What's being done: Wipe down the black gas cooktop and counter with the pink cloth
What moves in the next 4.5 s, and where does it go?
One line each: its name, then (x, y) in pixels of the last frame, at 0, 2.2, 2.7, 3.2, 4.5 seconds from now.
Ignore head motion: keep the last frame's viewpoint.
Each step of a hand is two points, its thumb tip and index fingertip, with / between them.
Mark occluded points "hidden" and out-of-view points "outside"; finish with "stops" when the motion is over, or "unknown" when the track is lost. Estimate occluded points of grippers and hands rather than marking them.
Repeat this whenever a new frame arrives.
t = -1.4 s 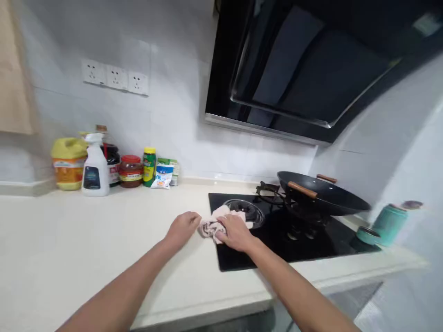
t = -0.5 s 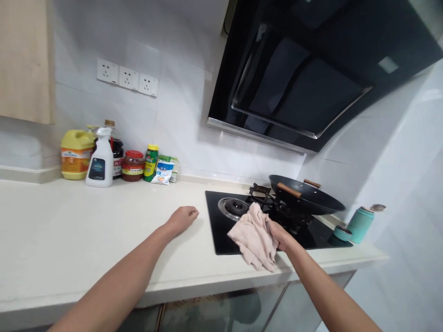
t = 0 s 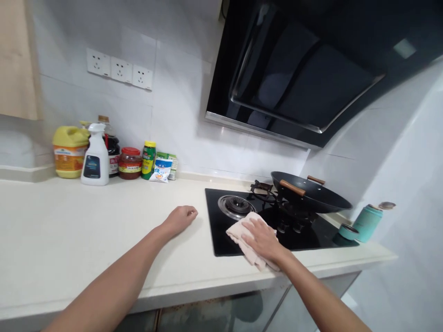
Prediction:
pink cloth: (252, 239) (233, 194) (213, 197) (222, 225) (211, 257)
left hand: (195, 214)/(196, 218) (205, 227)/(203, 234) (199, 219)/(201, 226) (196, 213)/(195, 215) (222, 263)/(216, 242)
right hand: (247, 231)/(245, 220) (229, 191)/(232, 189) (206, 199)/(204, 192) (215, 233)/(211, 220) (281, 237)/(272, 235)

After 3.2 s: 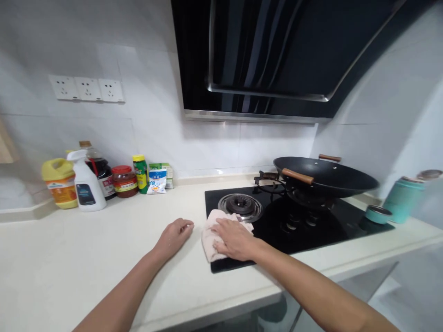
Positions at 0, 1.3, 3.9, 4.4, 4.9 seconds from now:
pink cloth: (221, 234) (209, 276) (198, 196) (200, 235) (139, 270)
left hand: (192, 226)/(193, 226) (221, 283)/(215, 256) (204, 192)/(201, 190) (208, 231)/(205, 221) (147, 263)/(151, 245)
right hand: (213, 246)/(210, 230) (291, 239)/(282, 236) unknown

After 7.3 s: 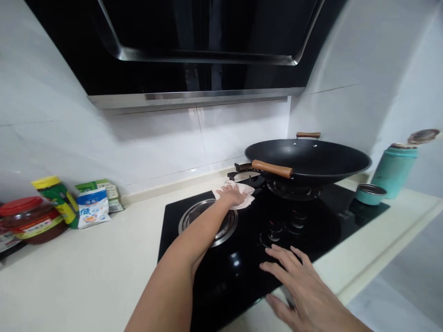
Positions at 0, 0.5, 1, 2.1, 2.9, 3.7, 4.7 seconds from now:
pink cloth: (237, 194) (253, 217) (244, 261) (254, 311) outside outside outside
left hand: (247, 193)/(236, 186) (267, 220)/(256, 204) (260, 272)/(251, 240) outside/(258, 284) outside outside outside
right hand: (271, 296)/(261, 269) (273, 290)/(265, 273) (276, 289)/(271, 282) (294, 274)/(275, 265) outside outside outside

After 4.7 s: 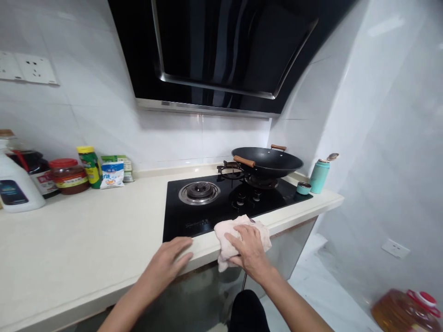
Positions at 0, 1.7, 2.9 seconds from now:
pink cloth: (239, 239) (286, 202) (163, 254)
left hand: (191, 253)/(193, 243) (130, 254)/(129, 254) (122, 256)/(126, 254)
right hand: (227, 257)/(226, 235) (272, 196)/(275, 195) (138, 267)/(148, 248)

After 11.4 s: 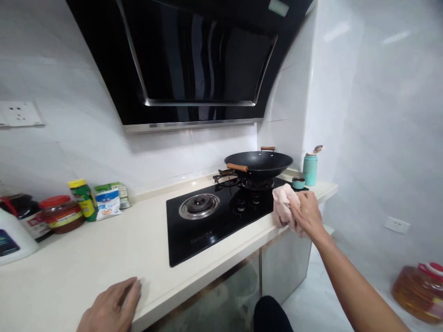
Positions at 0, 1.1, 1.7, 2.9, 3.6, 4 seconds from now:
pink cloth: (287, 207) (210, 251) (156, 293) (226, 241) outside hidden
left hand: (133, 287)/(134, 286) (137, 289)/(138, 287) (113, 292)/(123, 286) (251, 238)/(242, 225) (110, 303)/(101, 285) unknown
right hand: (289, 201)/(289, 200) (198, 265)/(201, 245) (151, 260)/(147, 264) (248, 215)/(245, 220) (245, 221)/(245, 223) (246, 221)/(246, 223)

